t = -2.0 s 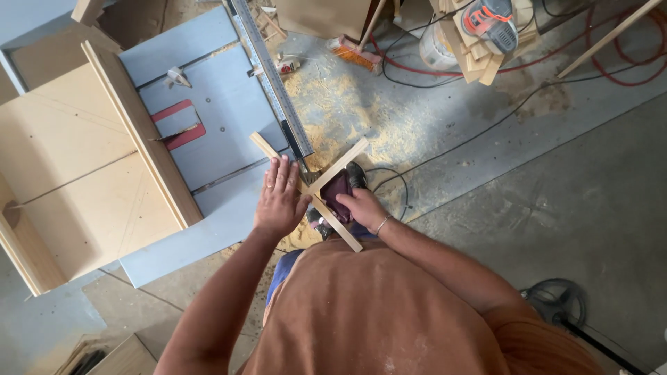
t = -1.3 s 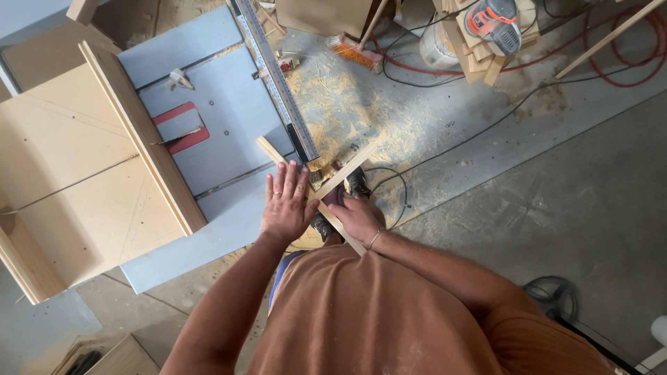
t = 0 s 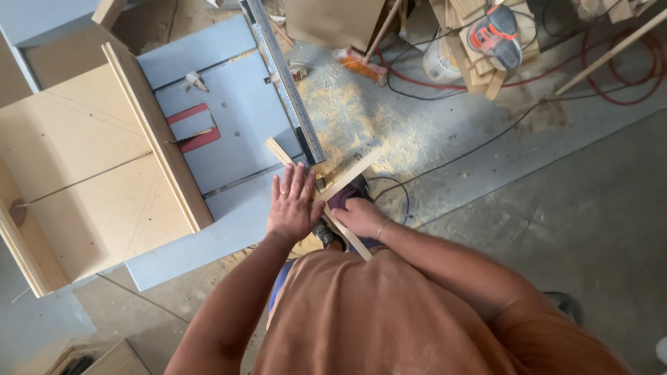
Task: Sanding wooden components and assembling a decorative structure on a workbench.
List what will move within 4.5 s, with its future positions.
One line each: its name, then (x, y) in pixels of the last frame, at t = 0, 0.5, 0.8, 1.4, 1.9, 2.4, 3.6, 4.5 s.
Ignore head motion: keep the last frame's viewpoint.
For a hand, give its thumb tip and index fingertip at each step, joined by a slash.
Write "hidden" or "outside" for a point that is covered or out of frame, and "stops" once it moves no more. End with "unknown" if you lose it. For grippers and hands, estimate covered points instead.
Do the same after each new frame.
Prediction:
wooden cross: (321, 199) (318, 202) (319, 202) (319, 201) (319, 202) (318, 202) (320, 199) (54, 308)
purple rag: (348, 194) (341, 194) (340, 204) (342, 204) (341, 197) (340, 196) (516, 193) (343, 224)
left hand: (326, 202)/(314, 173) (324, 205)/(313, 173) (324, 207)/(314, 175) (325, 204)/(313, 173) (324, 207)/(312, 173) (324, 205)/(312, 173) (309, 221)/(302, 214) (69, 326)/(104, 307)
right hand: (331, 212)/(345, 227) (319, 217)/(338, 222) (327, 213)/(343, 222) (340, 215)/(336, 217) (338, 208)/(341, 220) (334, 207)/(341, 218) (511, 206)/(566, 175) (447, 152)/(374, 228)

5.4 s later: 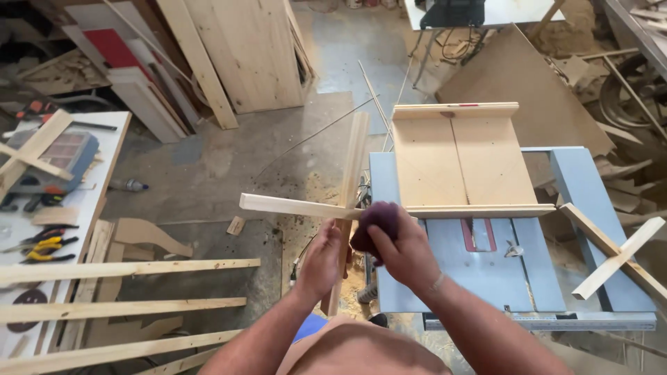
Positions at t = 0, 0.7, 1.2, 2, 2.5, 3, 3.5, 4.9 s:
wooden cross: (345, 213) (256, 274) (234, 264) (302, 252) (302, 271) (301, 289) (311, 275) (333, 258)
wooden cross: (620, 255) (620, 255) (620, 255) (620, 255) (620, 255) (620, 255) (620, 255) (641, 240)
purple rag: (375, 227) (315, 263) (322, 306) (415, 292) (491, 145) (354, 234) (440, 175) (442, 176)
left hand: (334, 227)/(346, 223) (255, 294)/(275, 295) (246, 293)/(249, 271) (317, 268)/(311, 265) unknown
right hand: (360, 232)/(365, 210) (271, 285)/(283, 278) (297, 324)/(303, 318) (406, 314)/(406, 278) (503, 139)/(506, 128) (374, 205)/(361, 197) (459, 198)/(465, 178) (589, 279)/(582, 279)

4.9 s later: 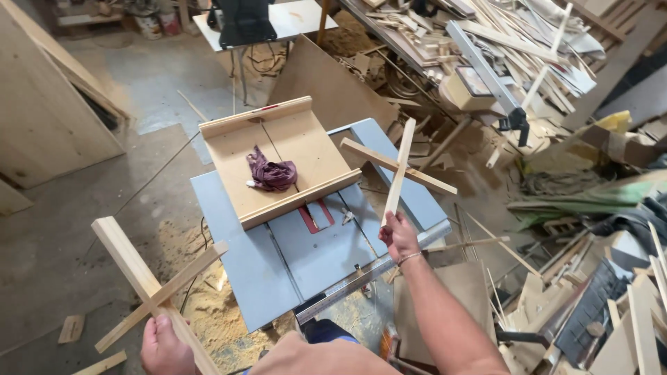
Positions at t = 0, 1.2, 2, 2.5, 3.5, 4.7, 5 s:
wooden cross: (154, 301) outside outside outside hidden outside outside
wooden cross: (400, 170) (274, 146) outside outside outside outside outside
left hand: (161, 316)/(172, 317) outside outside outside unknown
right hand: (388, 212)/(387, 214) (313, 217)/(300, 216) outside outside outside outside outside

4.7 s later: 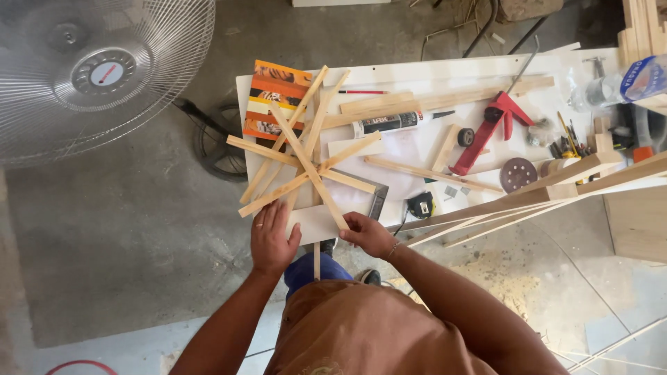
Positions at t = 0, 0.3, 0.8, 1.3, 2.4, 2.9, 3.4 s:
wooden cross: (312, 172) (309, 171) (305, 174) (325, 180) (329, 191) (329, 191) hidden
pair of tapered wooden legs: (505, 200) (505, 200) (505, 200) (505, 200) (511, 231) (518, 262) (490, 283)
left hand: (297, 223)/(286, 204) (292, 212)/(280, 194) (283, 198)/(280, 192) (341, 194)/(337, 189) (551, 248)/(535, 232) (548, 296)/(537, 245) (465, 300)/(482, 291)
right hand: (340, 235)/(340, 224) (340, 232)/(341, 217) (347, 241)/(350, 215) (438, 281)/(444, 294) (562, 209)/(582, 181) (550, 290)/(575, 253) outside/(594, 346)

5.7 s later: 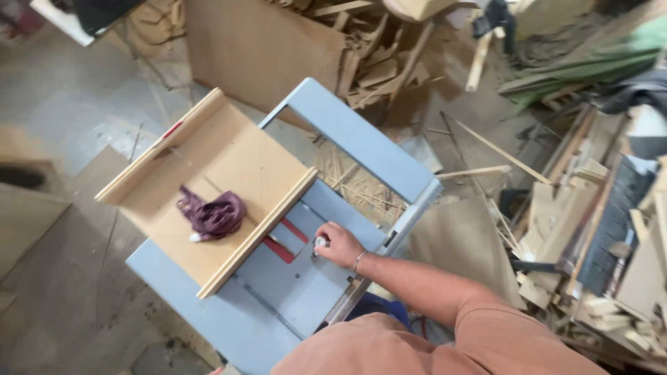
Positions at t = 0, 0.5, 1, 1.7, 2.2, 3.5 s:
purple rag: (214, 215) (214, 215) (214, 215) (214, 215) (207, 244) (347, 250)
small crumpled white scrap: (320, 244) (506, 283) hidden hidden hidden hidden
wooden crosscut sled: (208, 190) (208, 190) (208, 190) (208, 190) (208, 190) (289, 237)
right hand: (316, 249)/(318, 233) (498, 283)/(503, 272) (586, 249)/(593, 243) (347, 257)/(360, 253) (207, 258)/(208, 251) (351, 251)/(354, 244)

